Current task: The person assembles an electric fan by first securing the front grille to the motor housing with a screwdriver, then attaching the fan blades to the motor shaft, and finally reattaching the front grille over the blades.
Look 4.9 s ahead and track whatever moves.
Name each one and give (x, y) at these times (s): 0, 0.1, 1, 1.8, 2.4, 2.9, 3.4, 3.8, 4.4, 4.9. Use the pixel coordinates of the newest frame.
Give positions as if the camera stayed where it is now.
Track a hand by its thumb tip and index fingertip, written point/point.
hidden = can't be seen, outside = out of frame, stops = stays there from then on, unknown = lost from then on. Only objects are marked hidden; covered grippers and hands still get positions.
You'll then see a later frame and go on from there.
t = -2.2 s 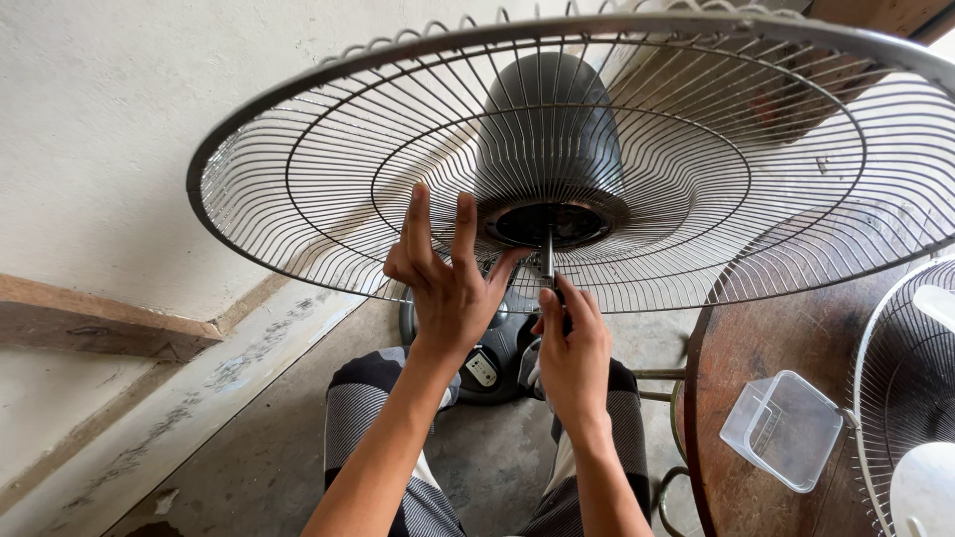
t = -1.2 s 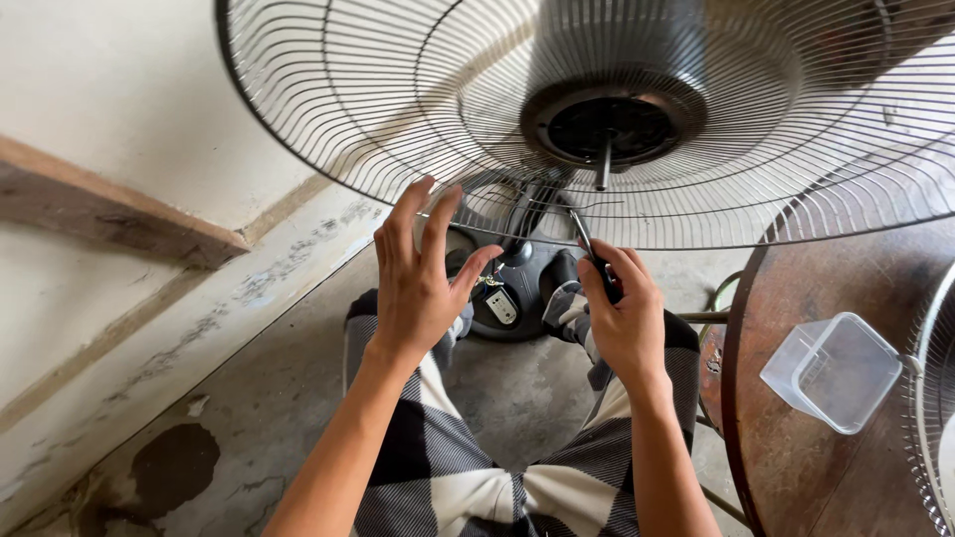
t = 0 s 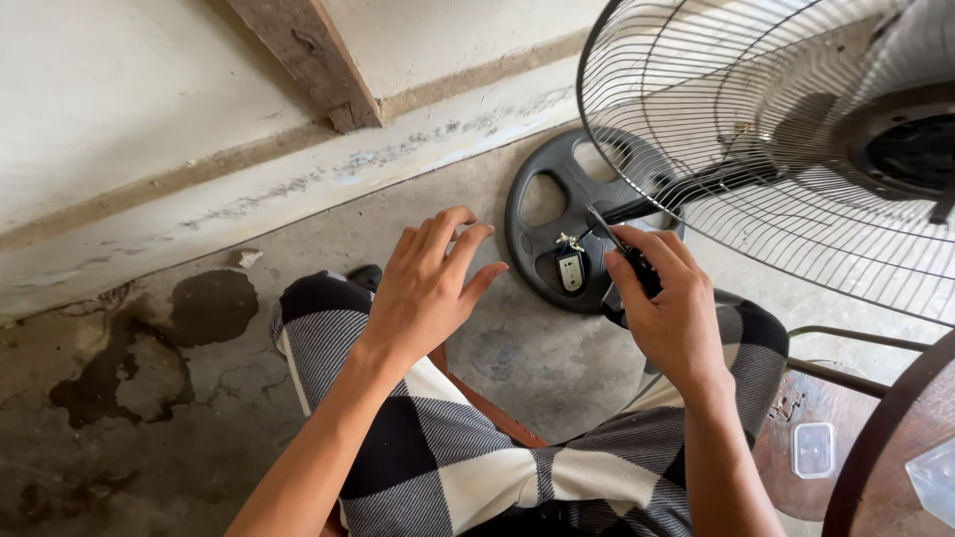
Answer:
black-handled screwdriver: (627, 251) (619, 254) outside outside outside outside outside outside outside outside
left hand: (501, 271)/(483, 230) (501, 272)/(484, 236) (866, 439)/(876, 400) outside outside outside outside outside outside/(894, 481) (825, 508)/(843, 452)
right hand: (610, 256)/(617, 227) (607, 261)/(613, 235) (926, 468)/(954, 440) outside outside outside outside outside outside outside

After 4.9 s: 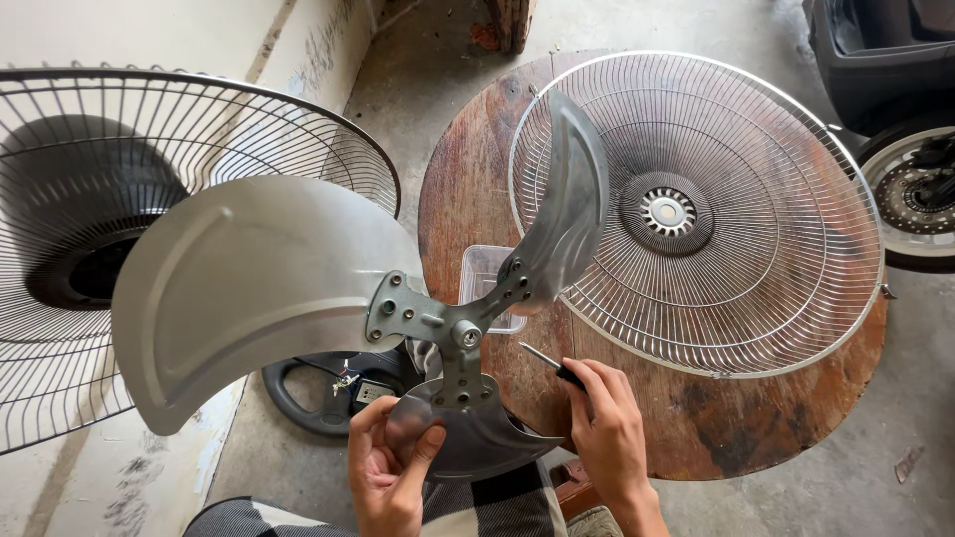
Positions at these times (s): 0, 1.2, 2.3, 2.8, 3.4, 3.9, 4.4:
black-handled screwdriver: (567, 373) (564, 358) (596, 364) stops
metal three-blade fan propeller: (464, 333) (476, 326) (318, 450) (281, 479) (264, 443) (205, 409) (224, 333)
left hand: (438, 434)/(402, 398) (448, 421)/(416, 387) outside/(276, 513) outside/(266, 534) outside/(244, 519) outside/(130, 512) (93, 476)/(109, 403)
right hand: (570, 387)/(572, 361) (565, 373)/(575, 342) (352, 495)/(335, 426) (292, 515)/(283, 437) (294, 438)/(289, 416) (274, 391)/(266, 375) (250, 339)/(241, 316)

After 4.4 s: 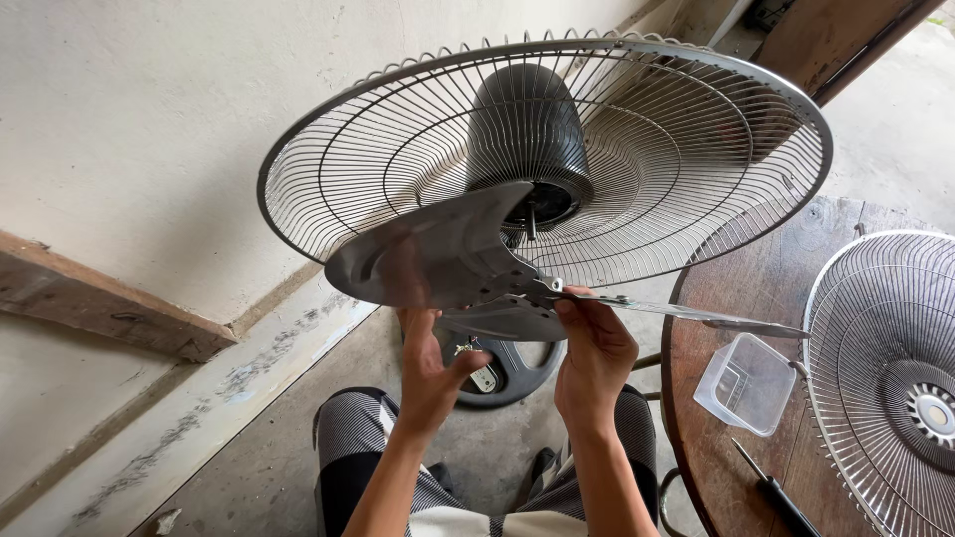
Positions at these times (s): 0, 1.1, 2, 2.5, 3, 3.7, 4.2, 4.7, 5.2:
metal three-blade fan propeller: (549, 292) (535, 246) (528, 233) (529, 232) (525, 236) (530, 236) (515, 250) (529, 243) (529, 243)
left hand: (478, 356)/(461, 296) (536, 267)/(538, 221) (524, 254)/(528, 223) (517, 252)/(527, 222) (502, 264)/(502, 258) (501, 260)/(496, 227) (494, 276)/(492, 255) (412, 194)/(364, 157) (430, 109)/(408, 116)
right hand: (567, 309)/(573, 290) (554, 269)/(552, 255) (548, 256)/(545, 243) (547, 251)/(543, 243) (581, 266)/(591, 235) (571, 288)/(590, 251) (518, 313)/(536, 273) (732, 227)/(754, 208) (767, 114)/(735, 106)

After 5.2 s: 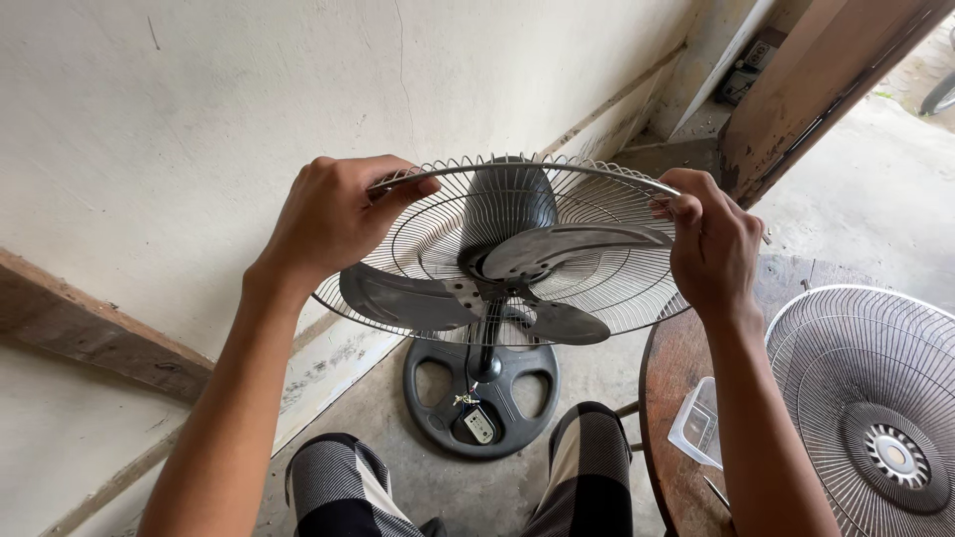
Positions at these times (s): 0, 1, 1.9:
left hand: (431, 191)/(416, 194) (446, 118)/(418, 164) (440, 157)/(407, 182)
right hand: (683, 188)/(668, 181) (669, 117)/(650, 146) (678, 148)/(656, 157)

